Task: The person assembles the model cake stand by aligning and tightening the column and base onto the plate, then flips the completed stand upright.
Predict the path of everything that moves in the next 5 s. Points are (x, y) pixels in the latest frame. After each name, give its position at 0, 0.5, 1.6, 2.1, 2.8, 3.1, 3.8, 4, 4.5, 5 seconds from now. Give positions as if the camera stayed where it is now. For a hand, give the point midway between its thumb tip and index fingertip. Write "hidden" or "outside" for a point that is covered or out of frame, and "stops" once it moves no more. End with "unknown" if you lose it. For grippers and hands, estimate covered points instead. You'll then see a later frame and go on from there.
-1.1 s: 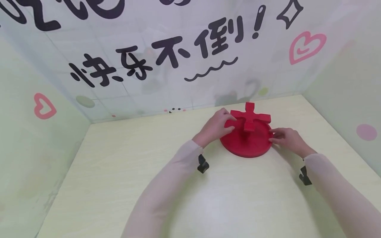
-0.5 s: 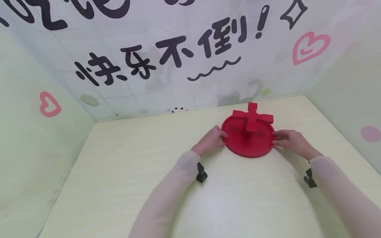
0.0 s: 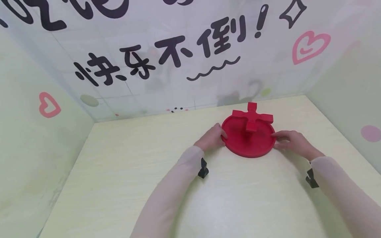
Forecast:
red model cake stand: (248, 133) (249, 133) (250, 129) (250, 126) (255, 121) (254, 114) (253, 112) (252, 110) (252, 110) (251, 116)
left hand: (220, 141) (220, 142) (220, 139) (220, 135) (225, 130) (225, 123) (221, 107) (219, 104) (216, 102) (214, 107)
right hand: (265, 140) (265, 143) (268, 139) (269, 136) (275, 129) (276, 124) (275, 109) (275, 106) (273, 102) (268, 102)

